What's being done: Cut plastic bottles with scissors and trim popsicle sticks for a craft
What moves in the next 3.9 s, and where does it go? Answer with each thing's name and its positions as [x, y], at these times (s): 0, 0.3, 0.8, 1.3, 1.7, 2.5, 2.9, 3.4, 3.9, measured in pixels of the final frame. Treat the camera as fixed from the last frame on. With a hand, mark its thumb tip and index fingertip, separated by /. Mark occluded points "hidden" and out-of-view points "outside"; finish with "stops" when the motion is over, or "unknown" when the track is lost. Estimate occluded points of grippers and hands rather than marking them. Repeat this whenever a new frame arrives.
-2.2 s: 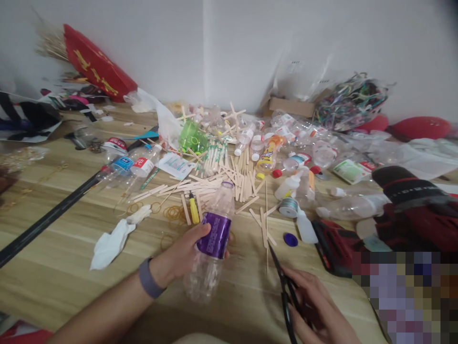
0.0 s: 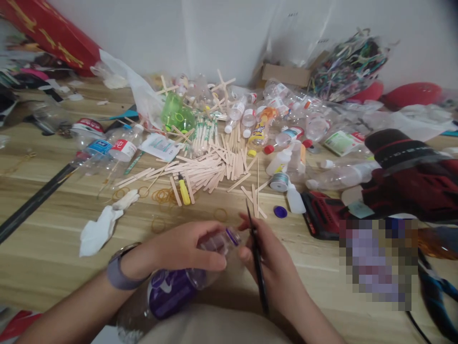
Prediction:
clear plastic bottle with purple label: [175, 290] [176, 281] [181, 286] [179, 293] [178, 288] [173, 298] [172, 303] [170, 309] [168, 313]
black scissors: [256, 250] [257, 261] [264, 271] [255, 269] [247, 267] [254, 272] [260, 286] [264, 286] [268, 293]
purple bottle neck ring: [232, 236] [223, 220] [226, 224] [223, 223] [217, 219] [217, 227] [220, 234] [220, 238] [222, 247]
left hand: [229, 261]/[234, 236] [224, 241]/[224, 226] [228, 251]/[221, 236] [227, 242]/[219, 236] [228, 236]/[210, 236] [229, 244]/[213, 245] [234, 254]/[213, 249] [234, 258]/[213, 254] [239, 267]/[214, 261]
right hand: [236, 244]/[237, 216] [239, 264]/[239, 219] [241, 286]/[234, 232] [234, 272]/[229, 232] [227, 269]/[224, 226] [232, 273]/[231, 228] [239, 325]/[229, 245] [240, 332]/[227, 251] outside/[229, 264]

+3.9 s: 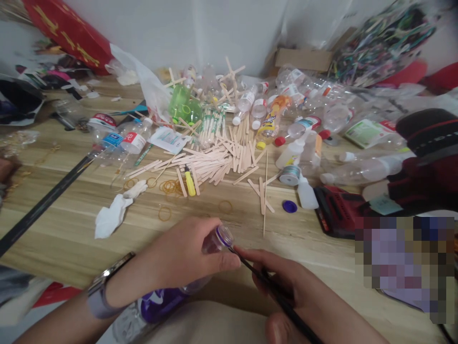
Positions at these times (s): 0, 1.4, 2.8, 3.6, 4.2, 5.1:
clear plastic bottle with purple label: [168, 294] [178, 285] [186, 277] [182, 278] [184, 281] [184, 287]
black scissors: [269, 285] [249, 257] [268, 253] [260, 264] [262, 265] [291, 254]
purple bottle neck ring: [224, 237] [221, 217] [231, 215] [230, 220] [233, 223] [234, 231]
left hand: [240, 257]/[215, 250] [234, 231]/[220, 233] [249, 229]/[237, 236] [234, 232]/[236, 235] [248, 238]/[236, 237] [236, 237]/[233, 248]
right hand: [251, 341]/[230, 253] [234, 258]/[238, 222] [247, 246]/[261, 208] [237, 273]/[242, 224] [238, 275]/[242, 226] [270, 252]/[271, 211]

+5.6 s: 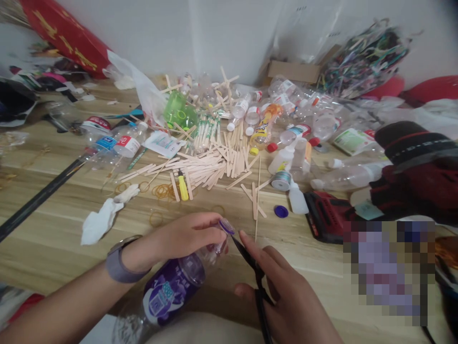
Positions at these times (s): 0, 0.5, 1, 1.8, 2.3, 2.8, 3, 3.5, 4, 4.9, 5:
clear plastic bottle with purple label: [174, 289] [173, 296] [170, 304] [172, 299] [172, 298] [169, 303] [172, 300] [169, 297] [170, 292] [167, 307] [167, 308]
black scissors: [259, 277] [257, 275] [254, 279] [256, 280] [255, 279] [275, 266] [287, 270] [255, 279] [250, 272] [246, 276] [249, 278]
purple bottle neck ring: [226, 227] [227, 231] [226, 231] [226, 235] [227, 236] [229, 239] [229, 236] [224, 231] [223, 228] [224, 234] [224, 234]
left hand: [229, 235]/[228, 245] [228, 260]/[223, 247] [224, 259]/[220, 248] [226, 255]/[216, 251] [222, 264]/[226, 234] [225, 275]/[226, 248] [227, 270]/[222, 247] [221, 251]/[220, 239] [221, 251]/[219, 236] unknown
right hand: [245, 282]/[237, 234] [242, 280]/[237, 233] [233, 297]/[232, 243] [248, 280]/[233, 243] [246, 279]/[234, 240] [257, 254]/[256, 222] [268, 266]/[264, 231] [242, 282]/[232, 238] [240, 278]/[230, 235] [234, 273]/[228, 231] [233, 272]/[227, 232]

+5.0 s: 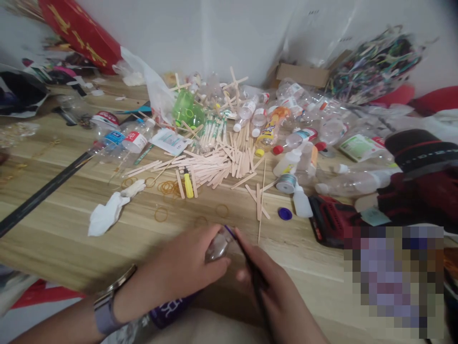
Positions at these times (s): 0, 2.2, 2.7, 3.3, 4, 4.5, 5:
clear plastic bottle with purple label: [172, 301] hidden [156, 315] [177, 232] [171, 258] [176, 237] [224, 169]
black scissors: [255, 275] [297, 262] stops
purple bottle neck ring: [230, 232] [239, 269] [240, 278] [242, 238] [243, 217] stops
right hand: [237, 269]/[232, 231] [245, 280]/[237, 265] [245, 291]/[235, 278] [242, 210]/[239, 213] unknown

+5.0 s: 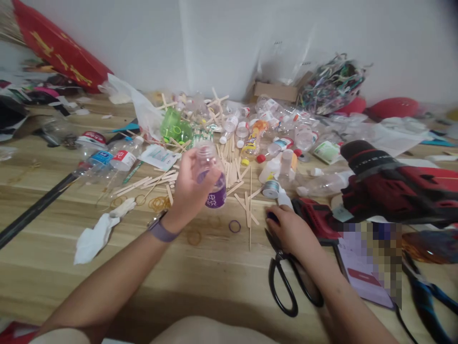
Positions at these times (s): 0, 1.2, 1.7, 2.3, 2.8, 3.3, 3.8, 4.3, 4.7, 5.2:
clear plastic bottle with purple label: [212, 183] [223, 176] stops
black scissors: [285, 263] [284, 263] [292, 267] [284, 256] [260, 271] [242, 256] [229, 246] [227, 248] [226, 248] [224, 250]
purple bottle cap: [272, 218] [220, 264] [222, 259] stops
left hand: [217, 168]/[204, 152] [213, 215]/[215, 204] [225, 268]/[225, 255] [232, 274]/[227, 255] [249, 307]/[247, 326] [224, 284]/[223, 292] [199, 228]/[198, 231] stops
right hand: [270, 218]/[265, 213] [290, 261]/[281, 248] [289, 263]/[286, 246] [274, 243]/[271, 236] [258, 258]/[250, 259] unknown

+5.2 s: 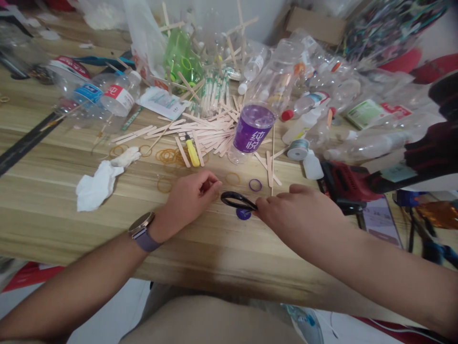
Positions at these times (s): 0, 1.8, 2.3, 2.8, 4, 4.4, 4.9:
black scissors: [250, 205] hidden [267, 219] [262, 213] [268, 233] [246, 232] [245, 231]
purple bottle cap: [243, 213] [243, 213] [243, 213] [243, 213] [229, 212] [227, 209] hidden
left hand: [221, 183]/[217, 188] [204, 164]/[202, 169] [202, 162]/[200, 169] [202, 162]/[200, 169] [231, 201]/[232, 222] [232, 202]/[228, 220] unknown

